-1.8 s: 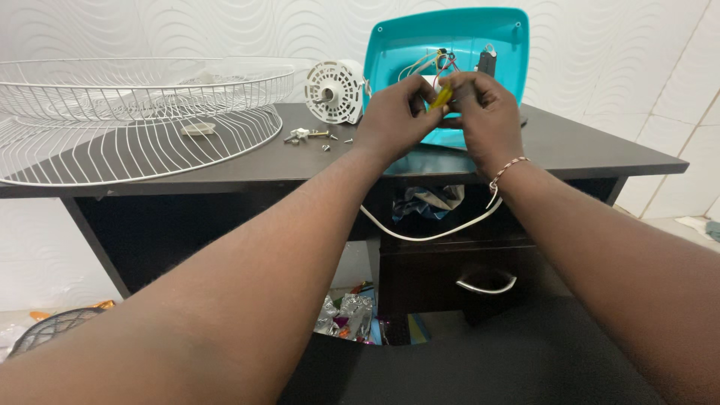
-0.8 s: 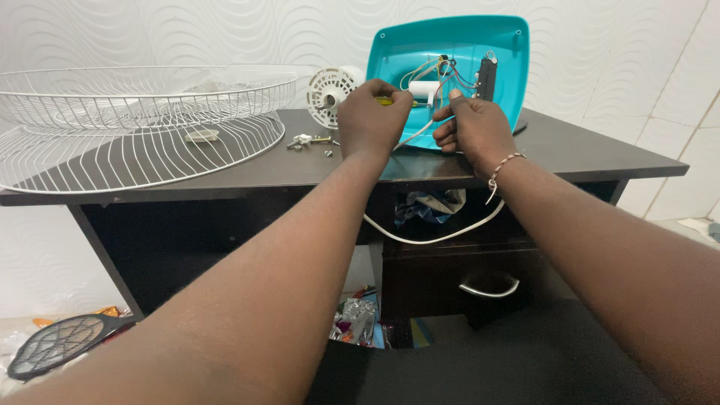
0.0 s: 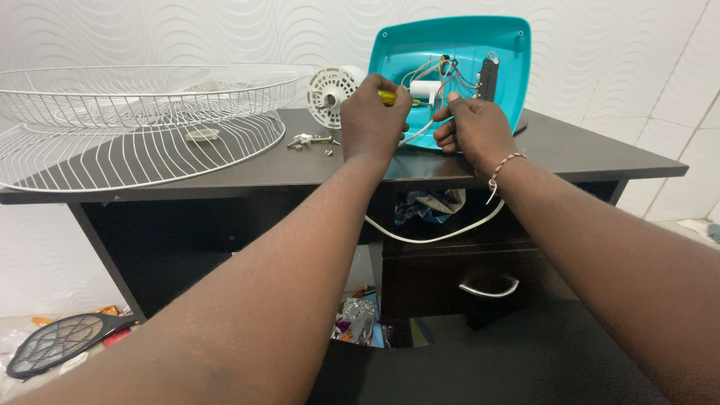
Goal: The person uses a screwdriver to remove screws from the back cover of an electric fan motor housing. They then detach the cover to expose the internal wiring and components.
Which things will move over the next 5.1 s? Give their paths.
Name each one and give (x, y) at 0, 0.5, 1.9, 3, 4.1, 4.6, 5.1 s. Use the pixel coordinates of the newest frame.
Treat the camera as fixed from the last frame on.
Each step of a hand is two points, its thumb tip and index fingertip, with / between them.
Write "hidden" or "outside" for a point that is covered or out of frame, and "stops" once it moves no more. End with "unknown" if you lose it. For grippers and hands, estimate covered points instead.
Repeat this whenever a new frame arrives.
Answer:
yellow-handled screwdriver: (396, 99) (396, 99) (404, 101) (411, 99) (405, 99) (408, 91) (405, 92)
left hand: (405, 87)/(397, 93) (406, 87)/(398, 94) (417, 93)/(394, 100) (421, 98)/(409, 94) (419, 86)/(395, 97) stops
right hand: (451, 92)/(436, 120) (450, 93)/(436, 119) (433, 121)/(442, 115) (429, 128)/(430, 134) (425, 137)/(433, 140) stops

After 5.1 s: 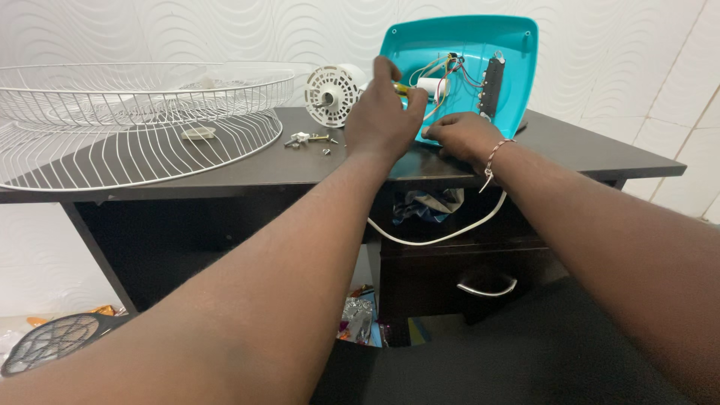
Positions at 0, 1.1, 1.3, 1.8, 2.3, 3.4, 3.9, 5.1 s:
left hand: (417, 87)/(395, 78) (386, 36)/(386, 33) (414, 64)/(411, 62) (438, 106)/(430, 97) (433, 98)/(429, 102) (427, 84)/(411, 81) (343, 134)/(337, 124) (316, 147)/(330, 145)

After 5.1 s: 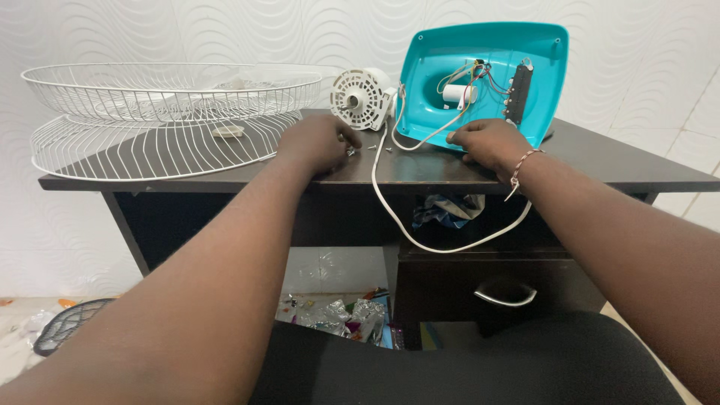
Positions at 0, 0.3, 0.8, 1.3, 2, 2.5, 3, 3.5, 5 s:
table fan with teal base: (481, 87) (482, 87) (480, 88) (479, 85) (484, 87) (486, 85) (498, 87) (500, 88) (525, 93)
left hand: (343, 148)/(357, 147) (340, 149)/(354, 149) (344, 125)/(357, 122) (384, 76)/(385, 67) (428, 119)/(427, 112) (394, 123)/(393, 119) (427, 115)/(399, 132) (417, 129)/(408, 138) (460, 120)/(442, 132)
right hand: (448, 138)/(452, 142) (448, 139)/(452, 142) (450, 130)/(454, 137) (455, 121)/(452, 132) (463, 123)/(458, 133) (462, 118)/(458, 128) (473, 106)/(471, 122) (492, 103)/(482, 117) (501, 102)/(538, 69)

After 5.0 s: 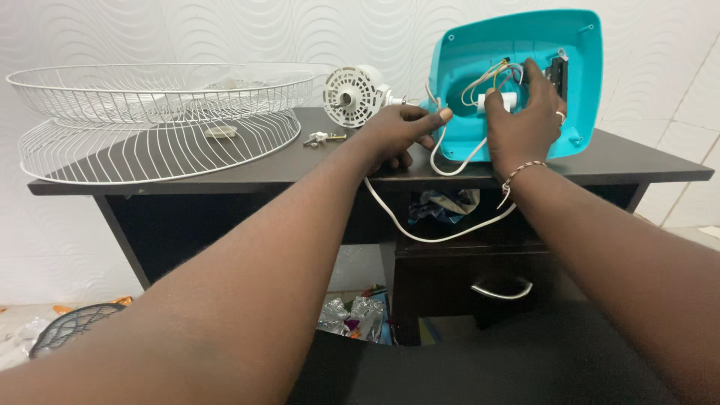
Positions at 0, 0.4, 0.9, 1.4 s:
right hand: (490, 96)/(526, 63) (491, 99)/(521, 80) (498, 96)/(522, 84) (464, 111)/(507, 74)

